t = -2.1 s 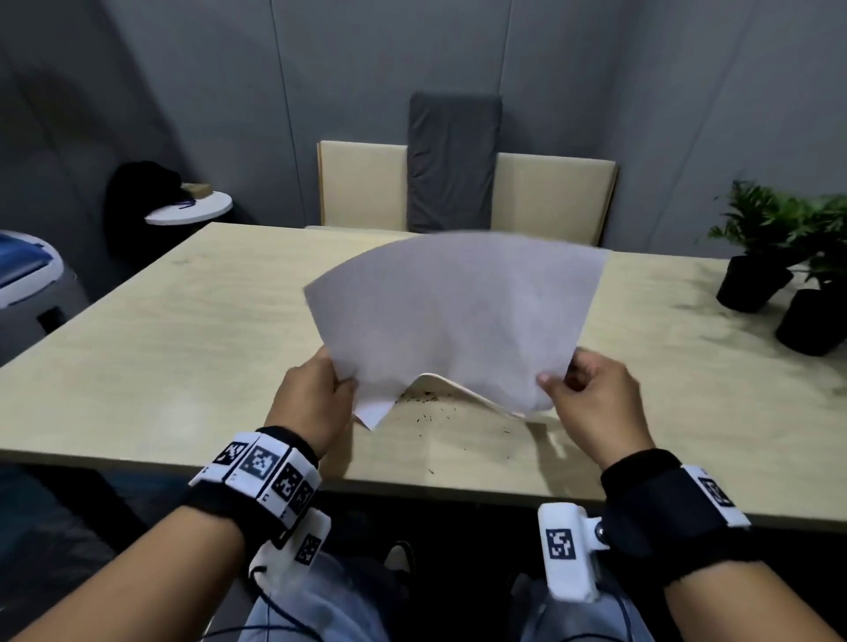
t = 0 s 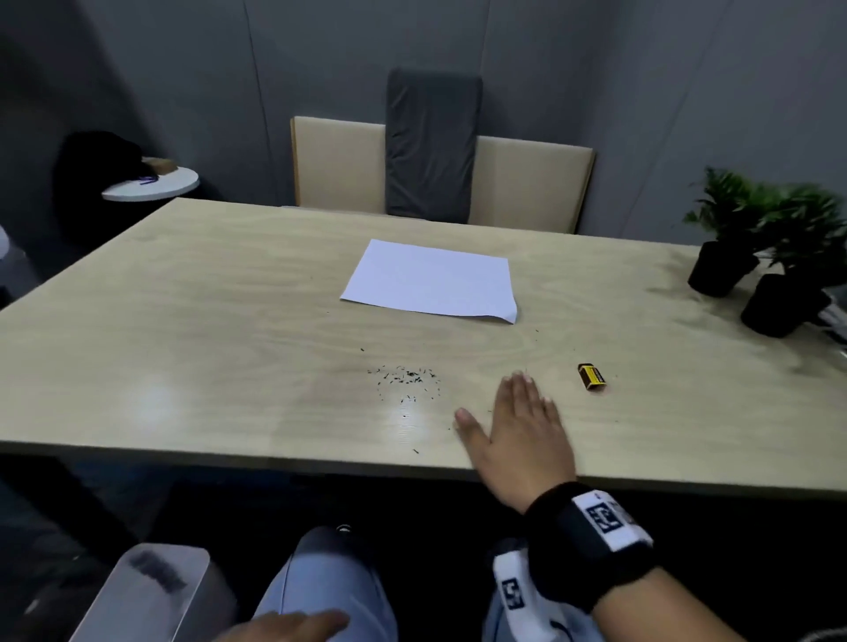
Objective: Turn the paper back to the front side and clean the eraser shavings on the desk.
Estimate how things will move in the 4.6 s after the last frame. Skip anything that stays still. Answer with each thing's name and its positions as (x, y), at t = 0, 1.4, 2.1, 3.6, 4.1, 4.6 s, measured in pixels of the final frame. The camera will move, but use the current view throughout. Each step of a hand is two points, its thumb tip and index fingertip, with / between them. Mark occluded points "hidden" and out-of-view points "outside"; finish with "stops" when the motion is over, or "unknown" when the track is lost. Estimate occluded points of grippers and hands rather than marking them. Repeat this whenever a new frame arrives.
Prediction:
dark eraser shavings: (408, 380) hidden hidden (338, 394) (338, 394) (264, 369)

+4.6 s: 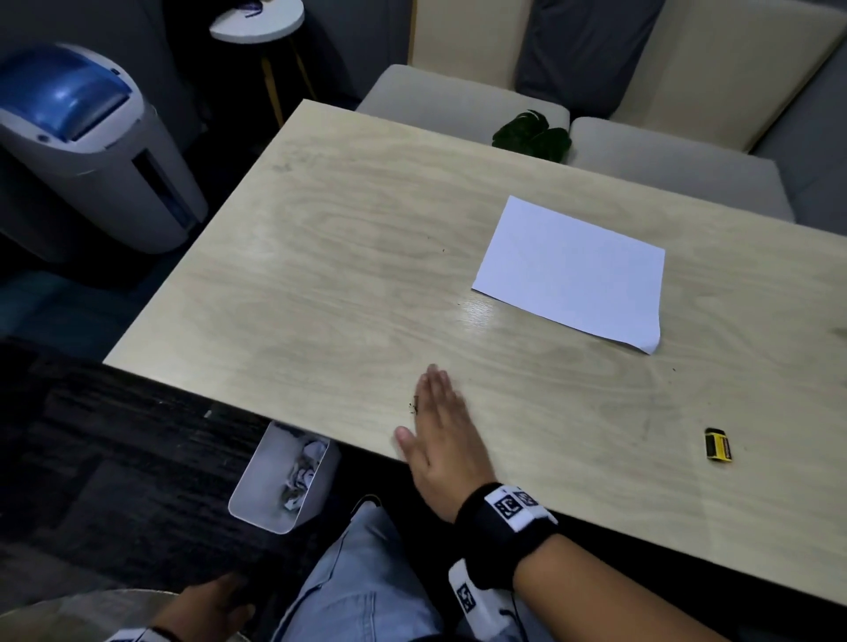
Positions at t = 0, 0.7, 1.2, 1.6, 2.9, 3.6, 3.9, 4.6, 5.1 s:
dark eraser shavings: (414, 405) (387, 396) (371, 391) (309, 403) (309, 403) (309, 403) (282, 398) (243, 391) (254, 391)
left hand: (253, 601)/(250, 576) (255, 594)/(251, 571) (254, 589)/(250, 562) (254, 581)/(247, 550) (251, 586)/(244, 550) (252, 589)/(247, 555) (254, 590)/(246, 554) (254, 621)/(254, 588) (257, 617)/(252, 579)
right hand: (420, 424)/(445, 375) (373, 409)/(413, 363) (364, 420)/(398, 371) (380, 398)/(410, 352) (361, 453)/(400, 403) (353, 463)/(397, 410) (283, 429)/(319, 365) (258, 437)/(292, 370) (274, 447)/(314, 384)

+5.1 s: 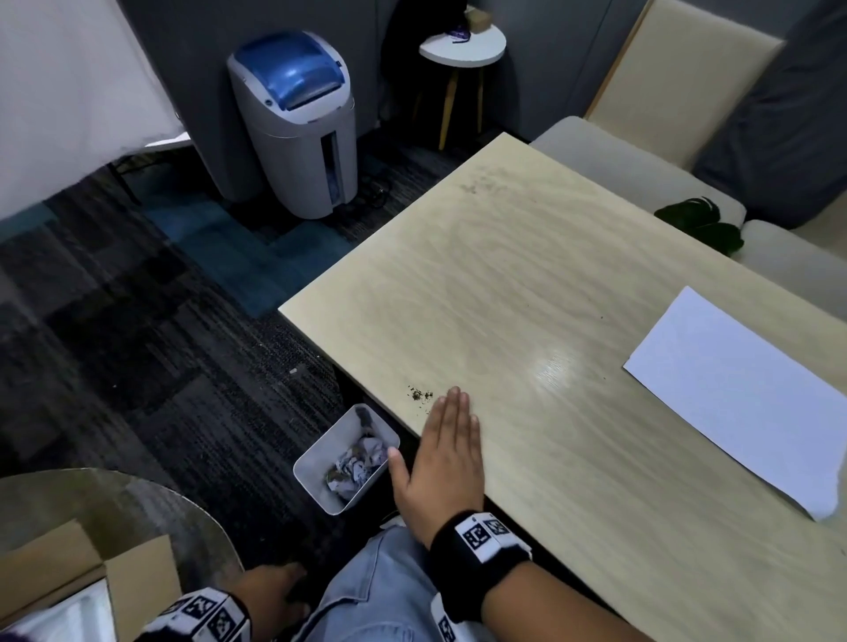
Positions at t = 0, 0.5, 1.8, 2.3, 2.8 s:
left hand: (312, 591)/(313, 550) (313, 600)/(312, 563) (312, 597)/(313, 567) (310, 599)/(310, 569) (299, 586)/(300, 570)
right hand: (395, 445)/(443, 400) (418, 422)/(470, 386) (375, 423)/(413, 371) (361, 427)/(390, 374) (346, 446)/(355, 389)

